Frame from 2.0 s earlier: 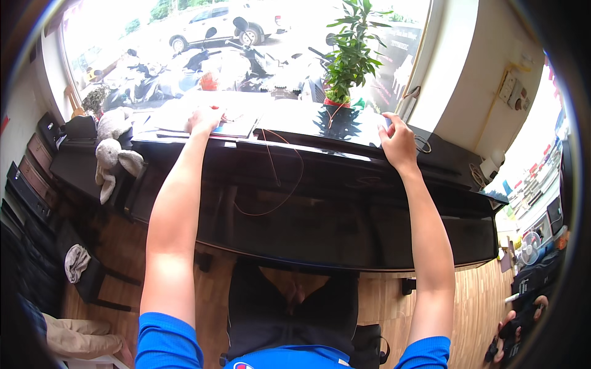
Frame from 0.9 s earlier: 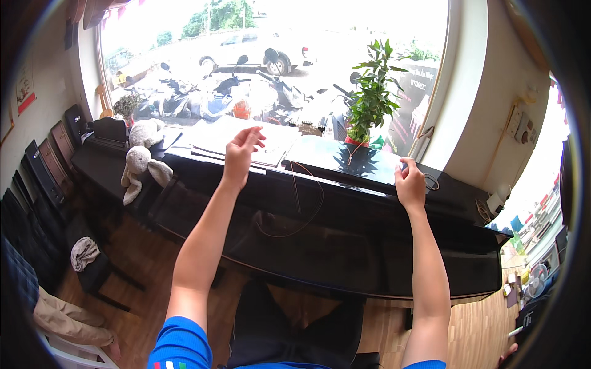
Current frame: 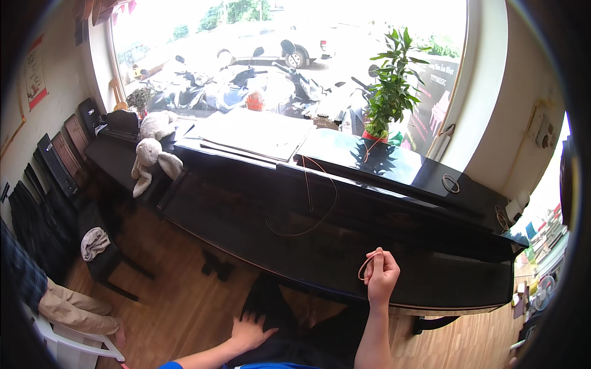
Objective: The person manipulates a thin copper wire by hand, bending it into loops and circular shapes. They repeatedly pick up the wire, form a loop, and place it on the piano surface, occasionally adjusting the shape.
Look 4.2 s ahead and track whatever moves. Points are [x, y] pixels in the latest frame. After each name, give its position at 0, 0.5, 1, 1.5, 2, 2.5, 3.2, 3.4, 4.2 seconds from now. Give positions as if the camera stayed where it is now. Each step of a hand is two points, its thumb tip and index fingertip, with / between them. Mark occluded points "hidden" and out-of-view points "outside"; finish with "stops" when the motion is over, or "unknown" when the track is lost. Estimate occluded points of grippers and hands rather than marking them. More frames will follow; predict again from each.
long copper wire: [368, 268] [366, 265] [358, 251] [354, 243] [348, 244] [351, 243] [354, 247] [354, 248] [354, 252]
left hand: [272, 330]/[262, 315] [284, 327]/[275, 315] [359, 252]/[360, 235] [349, 232]/[355, 236] [341, 229]/[347, 230] [343, 234]/[347, 234] [346, 235]/[349, 235] [346, 235]/[350, 235] [348, 241]/[354, 239]
right hand: [379, 250]/[368, 258] [378, 250]/[370, 256] [368, 241]/[356, 243] [369, 247]/[367, 238] [365, 252]/[361, 243] [363, 250]/[364, 241] [371, 251]/[368, 241] [376, 249]/[368, 242] [367, 256]/[361, 255]

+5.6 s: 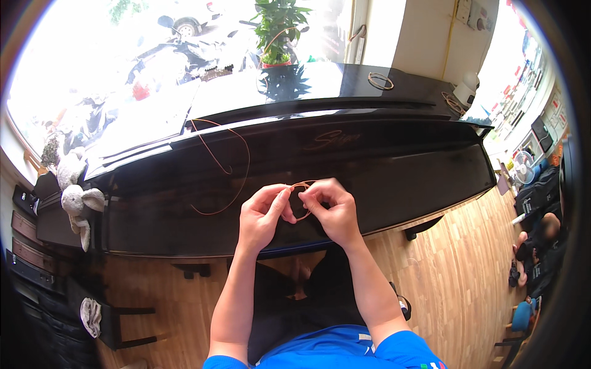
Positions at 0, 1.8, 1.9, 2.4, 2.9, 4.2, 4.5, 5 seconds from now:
long copper wire: [297, 201] [293, 199] [291, 196] [298, 196] [302, 209] [300, 216] [307, 206] [317, 223]
left hand: [285, 194]/[291, 189] [277, 186]/[282, 180] [276, 183]/[281, 175] [277, 187]/[283, 173] [293, 204]/[301, 191] [281, 197]/[290, 184] [276, 198]/[288, 197] [229, 232]/[247, 244]
right hand: [304, 198]/[311, 188] [319, 197]/[307, 173] [312, 193]/[306, 168] [311, 194]/[312, 172] [311, 199]/[305, 181] [329, 187]/[311, 176] [382, 172]/[342, 163] [373, 218]/[368, 225]

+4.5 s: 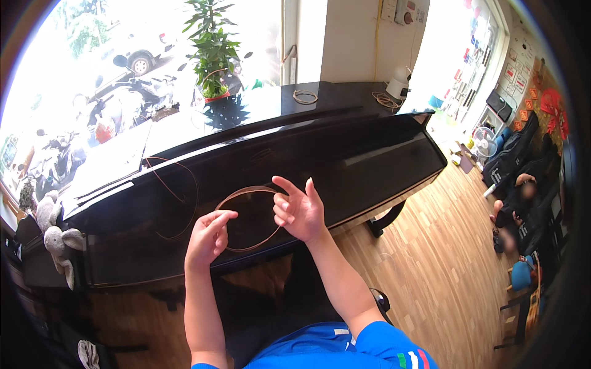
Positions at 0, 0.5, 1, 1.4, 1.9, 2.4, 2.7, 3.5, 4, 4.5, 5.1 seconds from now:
long copper wire: [249, 218] [256, 231] [186, 242] [135, 179] [126, 137] [138, 173] [147, 167] stops
left hand: [224, 214]/[234, 213] [185, 246]/[201, 254] [95, 268]/[105, 276] [71, 259]/[75, 252] [102, 200]/[111, 187] [152, 217]/[152, 207] [166, 225]/[167, 218] [172, 223]/[160, 216] [114, 164]/[111, 163] [124, 152]/[121, 153] [111, 136]/[115, 136]
right hand: [313, 177]/[275, 176] [309, 219]/[307, 226] [335, 220]/[329, 221] [345, 90]/[343, 94] [245, 55]/[248, 56] [238, 87]/[240, 86] [245, 87]/[245, 87] [230, 94]/[237, 83] [237, 103]/[245, 89] [247, 99]/[255, 86] [252, 98]/[258, 88]

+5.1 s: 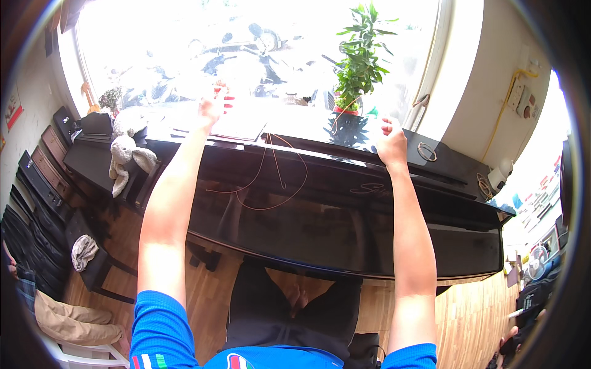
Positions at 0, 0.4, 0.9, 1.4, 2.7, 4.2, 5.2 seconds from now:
left hand: [225, 93]/[228, 95] [226, 79]/[228, 80] [304, 94]/[302, 90] [250, 83]/[246, 77] [233, 111]/[225, 108] [227, 111]/[222, 109] [317, 117]/[313, 117]
right hand: [376, 127]/[383, 119] [373, 124]/[379, 117] [353, 141]/[352, 137] [468, 179]/[461, 175] [413, 132]/[414, 132] [360, 128]/[362, 126] [326, 141]/[342, 111]

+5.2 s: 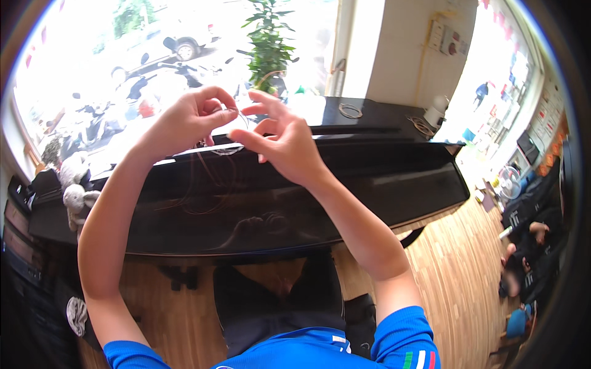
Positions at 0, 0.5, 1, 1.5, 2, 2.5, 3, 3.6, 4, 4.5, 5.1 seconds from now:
small copper wire coil: hidden hidden hidden hidden hidden hidden [166, 133] [266, 164] [278, 173] [294, 220] [295, 216]
loose silver wire coil: [226, 132] [342, 144] [424, 122] [420, 124] stops
thin silver wire coil: hidden hidden hidden hidden hidden hidden hidden [265, 157] [286, 164] [428, 118] hidden
left hand: [231, 110]/[230, 111] [259, 126]/[262, 101] [150, 128]/[147, 126] [160, 128]/[156, 128] [175, 117]/[170, 120] [172, 138]/[169, 137] [169, 115]/[173, 117] [250, 155]/[254, 154] [259, 164]/[265, 160] [283, 210]/[285, 206] [285, 209]/[288, 204]
right hand: [242, 128]/[255, 98] [359, 126]/[352, 129] [429, 117]/[433, 126] [395, 88]/[398, 90] [335, 107]/[341, 107] [337, 108]/[342, 107] [342, 103]/[345, 104] [273, 149]/[273, 142] [298, 156]/[295, 149] [434, 111]/[434, 113] [411, 80]/[415, 81]

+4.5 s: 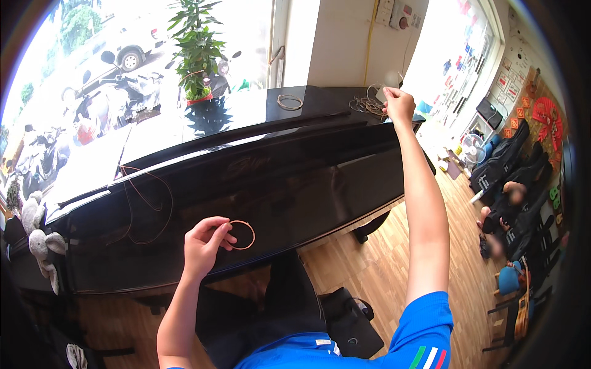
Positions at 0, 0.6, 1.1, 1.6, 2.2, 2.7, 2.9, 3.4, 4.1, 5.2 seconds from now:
small copper wire coil: [240, 234] [241, 230] [206, 238] [211, 253] [218, 271] [225, 214] [230, 218] [225, 220] [227, 216] [229, 224]
thin silver wire coil: [377, 96] hidden hidden hidden hidden [369, 106] stops
left hand: [225, 226]/[228, 221] [228, 225]/[230, 219] [198, 227]/[204, 218] [193, 235]/[199, 224] [202, 252]/[206, 240] [213, 209]/[219, 204] [218, 214]/[222, 208] [213, 213]/[219, 209] [212, 214]/[217, 204] [216, 218]/[221, 216]
right hand: [383, 88]/[383, 89] [353, 57]/[358, 57] [139, 166]/[148, 157] [123, 231]/[135, 220] [82, 229]/[92, 219] [234, 210]/[231, 210] [238, 211]/[235, 208] [235, 218]/[231, 211] [243, 209]/[237, 203] [239, 214]/[235, 211]

